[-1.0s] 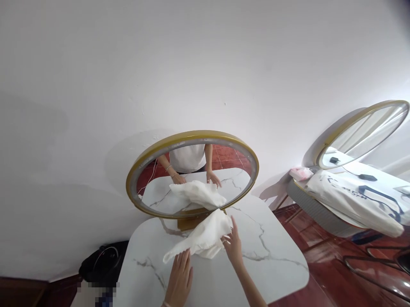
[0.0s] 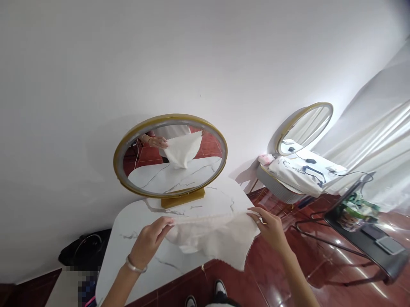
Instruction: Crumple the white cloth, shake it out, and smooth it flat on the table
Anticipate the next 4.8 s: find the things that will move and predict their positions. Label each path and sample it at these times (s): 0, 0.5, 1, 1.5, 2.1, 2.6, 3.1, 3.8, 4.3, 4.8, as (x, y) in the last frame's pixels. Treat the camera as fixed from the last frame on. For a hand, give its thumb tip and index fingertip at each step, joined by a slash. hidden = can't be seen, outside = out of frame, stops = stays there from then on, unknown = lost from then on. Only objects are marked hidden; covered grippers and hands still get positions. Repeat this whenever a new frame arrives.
white cloth: (215, 237) (242, 231) (234, 219) (229, 213) (227, 207) (226, 203) (229, 207) (226, 198) (234, 217) (230, 215)
left hand: (171, 226)/(174, 225) (205, 204)/(201, 209) (204, 198)/(206, 197) (213, 195)/(206, 190) (214, 194)/(209, 189) (214, 189)/(209, 186) (224, 218)/(222, 206) (223, 202)/(218, 192) (231, 227)/(226, 212) (226, 225)/(220, 212)
right hand: (251, 214)/(248, 213) (257, 195)/(262, 200) (238, 186)/(236, 186) (219, 196)/(216, 187) (218, 193)/(215, 184) (223, 185)/(223, 178) (237, 208)/(236, 196) (232, 192)/(232, 184) (241, 220)/(239, 207) (236, 217)/(233, 205)

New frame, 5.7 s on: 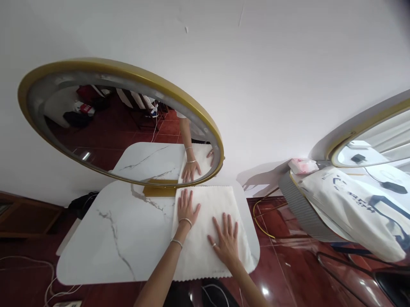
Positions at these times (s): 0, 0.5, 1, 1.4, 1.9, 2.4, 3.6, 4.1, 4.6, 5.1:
white cloth: (208, 230) (174, 237) (185, 236) (142, 240) (158, 234) (132, 236) (124, 222) (129, 214) (112, 236) (127, 216)
left hand: (198, 204)/(191, 191) (169, 210)/(162, 197) (184, 230)/(178, 215) (141, 247)/(137, 232) (158, 243)/(153, 226) (130, 244)/(128, 229) (127, 202)/(132, 190) (133, 196)/(137, 185) (103, 241)/(105, 224) (120, 222)/(121, 206)
right hand: (210, 235)/(213, 218) (178, 212)/(181, 198) (189, 208)/(191, 194) (151, 212)/(154, 198) (167, 209)/(171, 195) (142, 210)/(147, 197) (133, 194)/(141, 185) (138, 193)/(144, 184) (117, 233)/(120, 220) (136, 214)/(140, 200)

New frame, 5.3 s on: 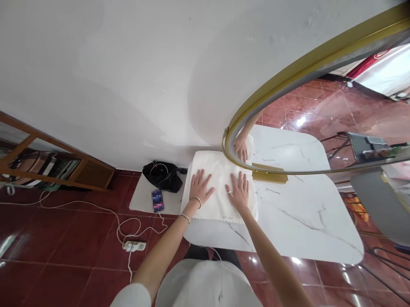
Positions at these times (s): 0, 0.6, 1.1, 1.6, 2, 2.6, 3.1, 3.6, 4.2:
white cloth: (219, 187) (233, 212) (247, 211) (214, 212) (211, 200) (293, 226) outside outside (381, 131)
left hand: (214, 188)/(211, 174) (225, 213)/(222, 197) (234, 211)/(235, 197) (190, 193)/(177, 189) (183, 187)/(179, 189) (287, 219)/(269, 210) unknown
right hand: (227, 185)/(232, 173) (240, 220)/(242, 206) (252, 216)/(254, 203) (228, 221)/(225, 206) (224, 226)/(221, 209) unknown

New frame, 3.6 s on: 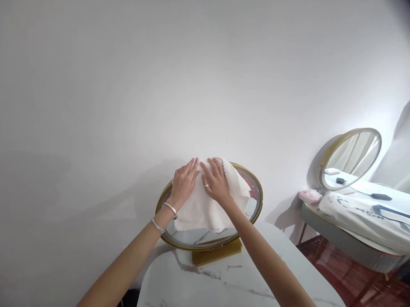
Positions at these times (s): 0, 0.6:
white cloth: (208, 198) (229, 198)
left hand: (198, 172)/(200, 160) (244, 168)/(242, 170)
right hand: (205, 176)/(201, 163) (256, 185)/(263, 178)

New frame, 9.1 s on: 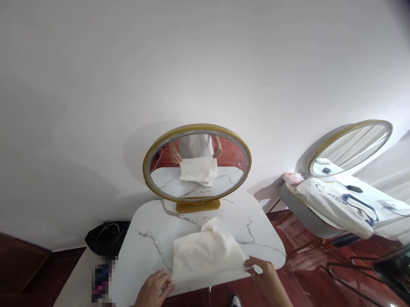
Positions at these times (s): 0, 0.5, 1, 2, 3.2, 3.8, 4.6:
white cloth: (207, 253) (252, 241) (276, 257) (246, 239) (239, 212) (242, 213) (247, 229)
left hand: (175, 282)/(169, 292) (214, 251)/(207, 261) (227, 223)/(223, 228) (231, 212)/(226, 203) (231, 198)/(230, 193) (240, 216)/(235, 205) (255, 247)/(249, 230)
right hand: (248, 269)/(244, 271) (294, 239)/(292, 243) (292, 218)/(290, 220) (236, 213)/(236, 203) (238, 196)/(238, 190) (246, 207)/(248, 196) (260, 241)/(259, 224)

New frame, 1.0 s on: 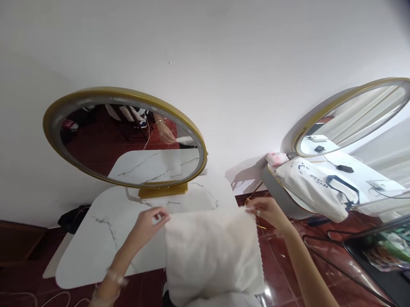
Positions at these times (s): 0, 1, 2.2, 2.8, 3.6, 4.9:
white cloth: (213, 253) (208, 224) (208, 197) (211, 198) (210, 215) (206, 222)
left hand: (169, 216)/(167, 220) (198, 197)/(195, 188) (202, 183)/(202, 177) (207, 202)/(204, 191) (215, 233)/(212, 216) (194, 201)/(191, 191)
right hand: (245, 209)/(246, 210) (204, 198)/(207, 187) (210, 181)/(213, 174) (217, 191)/(221, 181) (222, 226)/(224, 209) (211, 219)/(210, 207)

